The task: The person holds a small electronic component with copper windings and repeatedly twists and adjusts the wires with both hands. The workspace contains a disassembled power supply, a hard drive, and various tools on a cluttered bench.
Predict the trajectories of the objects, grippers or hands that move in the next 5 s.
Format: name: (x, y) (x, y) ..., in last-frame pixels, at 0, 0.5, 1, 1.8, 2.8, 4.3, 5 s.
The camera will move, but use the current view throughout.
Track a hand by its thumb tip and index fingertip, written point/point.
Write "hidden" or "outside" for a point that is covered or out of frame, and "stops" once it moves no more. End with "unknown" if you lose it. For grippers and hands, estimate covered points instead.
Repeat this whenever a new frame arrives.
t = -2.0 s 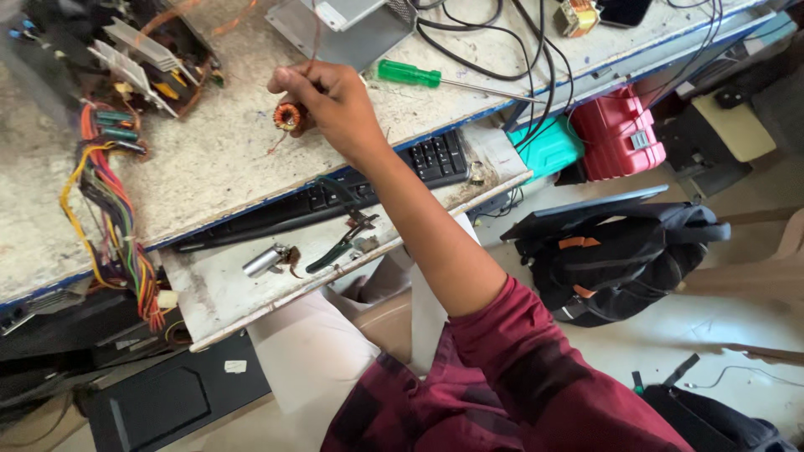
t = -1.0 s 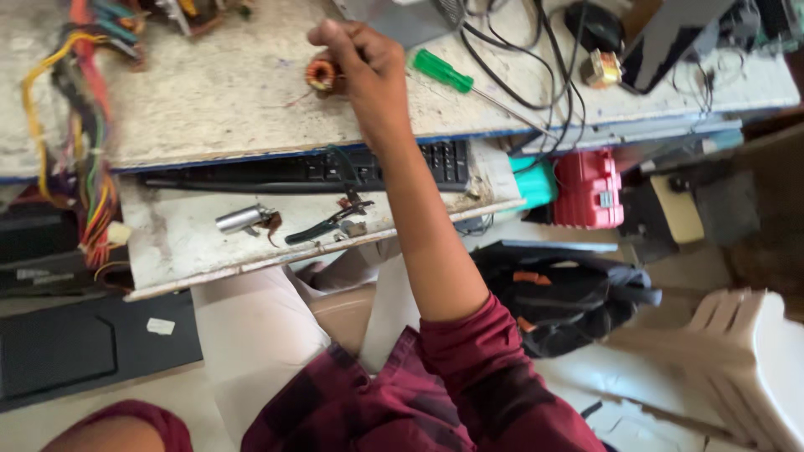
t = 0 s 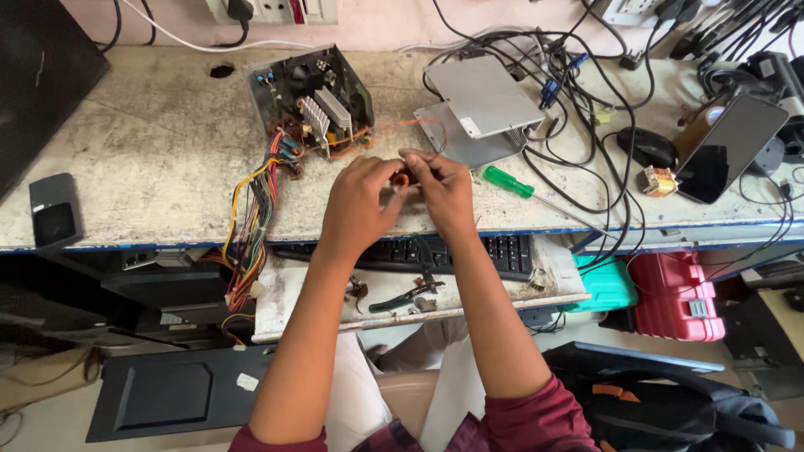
small toroidal coil with copper windings: (400, 180) (376, 164) (385, 163) (381, 165) (367, 171) (379, 175) (382, 176)
left hand: (406, 193)/(400, 165) (374, 163)/(380, 149) (391, 178)/(381, 147) (378, 173)/(390, 159) (390, 185)/(383, 158) (381, 181)/(390, 172) (378, 169)/(387, 165)
right hand: (412, 156)/(403, 153) (392, 180)/(395, 174) (399, 172)/(401, 163) (405, 174)/(403, 180) (421, 159)/(429, 152) (410, 177)/(417, 162) (398, 179)/(399, 173)

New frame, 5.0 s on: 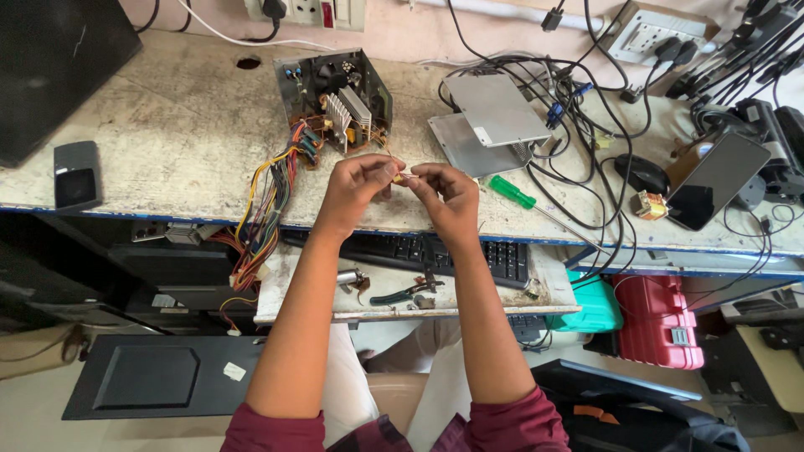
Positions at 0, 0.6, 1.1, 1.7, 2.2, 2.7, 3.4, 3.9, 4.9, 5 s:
left hand: (394, 170)/(401, 168) (408, 189)/(410, 170) (409, 183)/(401, 159) (406, 186)/(402, 159) (408, 176)/(398, 154) (402, 173)/(395, 153) (408, 183)/(404, 158) (405, 185)/(406, 161) (400, 191)/(397, 185) (402, 188)/(398, 185)

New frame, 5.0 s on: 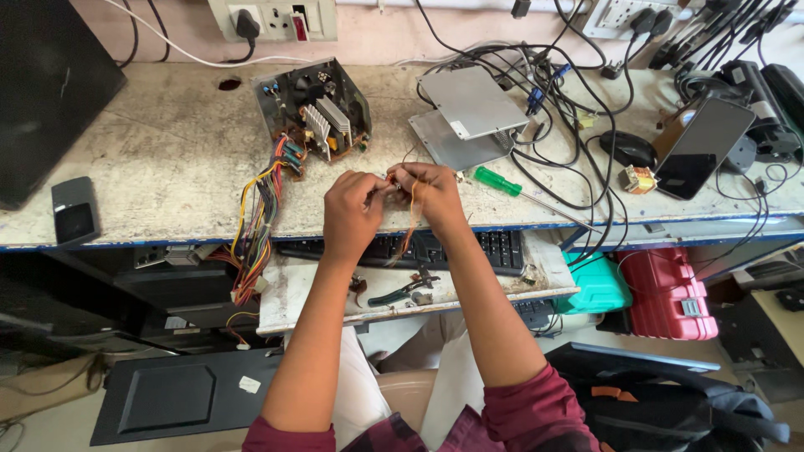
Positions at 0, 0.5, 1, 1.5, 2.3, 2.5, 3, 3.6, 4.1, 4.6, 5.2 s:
small toroidal coil with copper windings: (393, 186) (389, 184) (391, 187) (396, 180) (402, 176) (396, 176) (398, 175) (405, 169) (409, 162) (405, 155) (415, 155)
left hand: (386, 190)/(382, 188) (379, 184)/(381, 177) (385, 187)/(383, 185) (391, 182)/(385, 184) (404, 192)/(396, 195) (400, 192)/(391, 193) (397, 192)/(393, 199) (379, 187)/(374, 171) (393, 186)/(394, 176) (393, 188)/(397, 175) (389, 184)/(401, 183)
right hand: (397, 173)/(389, 178) (394, 172)/(390, 170) (397, 172)/(389, 174) (400, 169)/(389, 174) (410, 162)/(401, 175) (400, 170)/(393, 176) (401, 160)/(397, 174) (412, 159)/(401, 159) (416, 154)/(411, 155) (406, 162)/(403, 147) (420, 162)/(414, 139)

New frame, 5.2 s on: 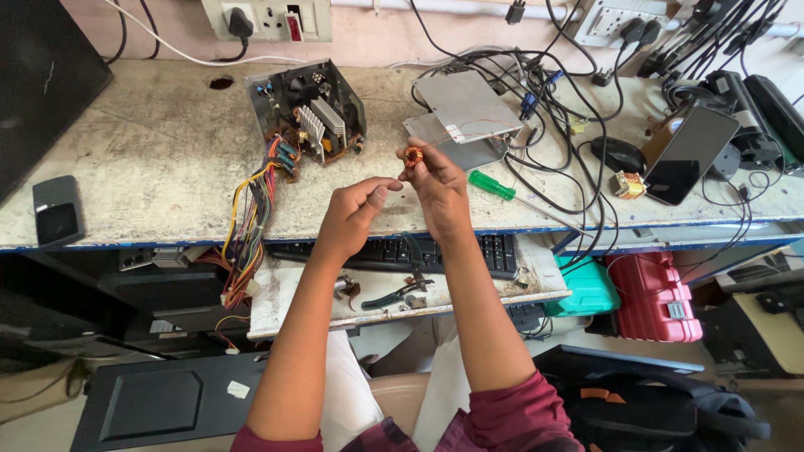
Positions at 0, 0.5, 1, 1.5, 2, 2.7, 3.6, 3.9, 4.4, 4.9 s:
small toroidal coil with copper windings: (412, 157) (416, 156) (395, 173) (389, 168) (383, 176) (391, 164) (383, 180) (379, 185) (388, 171) (379, 183)
left hand: (386, 186)/(398, 185) (381, 182)/(383, 176) (382, 185)/(382, 170) (372, 180)/(375, 173) (368, 183)/(371, 179) (370, 181)/(376, 180) (368, 183)/(366, 192) (369, 184)/(368, 195) (372, 180)/(374, 186) (370, 185)/(371, 195)
right hand: (416, 165)/(411, 141) (414, 160)/(412, 156) (389, 170)/(399, 177) (389, 177)/(394, 156) (379, 192)/(375, 167) (391, 177)/(389, 155) (378, 192)/(377, 173) (376, 198)/(373, 181) (386, 182)/(384, 163) (377, 196)/(373, 178)

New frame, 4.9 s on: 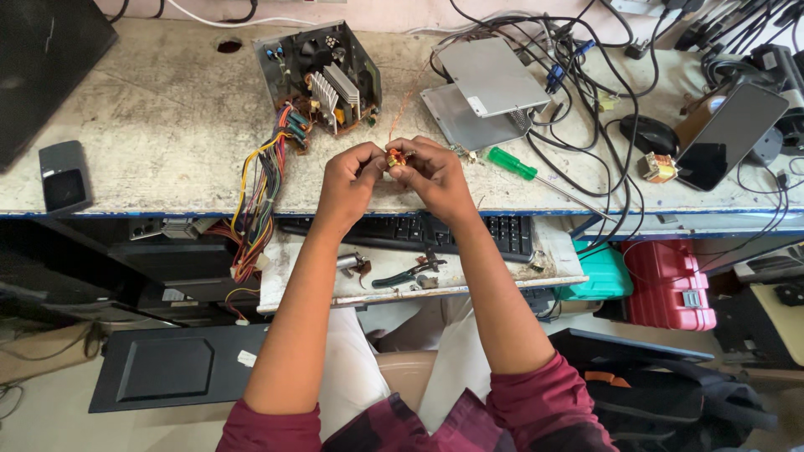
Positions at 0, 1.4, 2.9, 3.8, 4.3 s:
small toroidal coil with copper windings: (394, 158) (406, 143) (397, 157) (389, 160) (392, 150)
left hand: (385, 160)/(385, 170) (381, 154)/(385, 156) (382, 160)/(383, 169) (380, 156)/(391, 157) (384, 151)/(385, 134)
right hand: (391, 172)/(387, 153) (404, 155)/(400, 134) (394, 168)/(390, 147) (387, 173)/(383, 145) (395, 163)/(391, 132)

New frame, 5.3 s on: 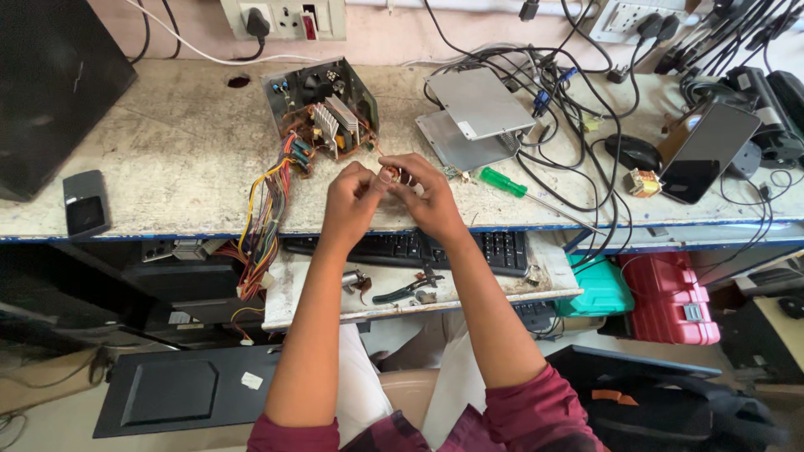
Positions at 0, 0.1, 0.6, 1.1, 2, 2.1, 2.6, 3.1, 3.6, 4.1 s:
small toroidal coil with copper windings: (393, 175) (391, 173) (390, 172) (390, 173) (415, 156) (418, 155) (426, 153) (426, 151) (407, 159) (363, 158)
left hand: (386, 175)/(377, 197) (387, 177)/(380, 189) (377, 170)/(375, 193) (385, 175)/(380, 189) (341, 182)/(355, 212) (355, 173)/(366, 191) (365, 176)/(382, 174) (349, 164)/(360, 157) (401, 185)/(399, 143) (362, 170)/(373, 151)
right hand: (390, 189)/(383, 162) (387, 188)/(382, 161) (389, 187)/(386, 158) (394, 185)/(388, 156) (414, 166)/(411, 144) (416, 165)/(416, 141) (421, 162)/(425, 138) (426, 160)/(425, 137) (406, 175)/(414, 141) (406, 177)/(405, 174)

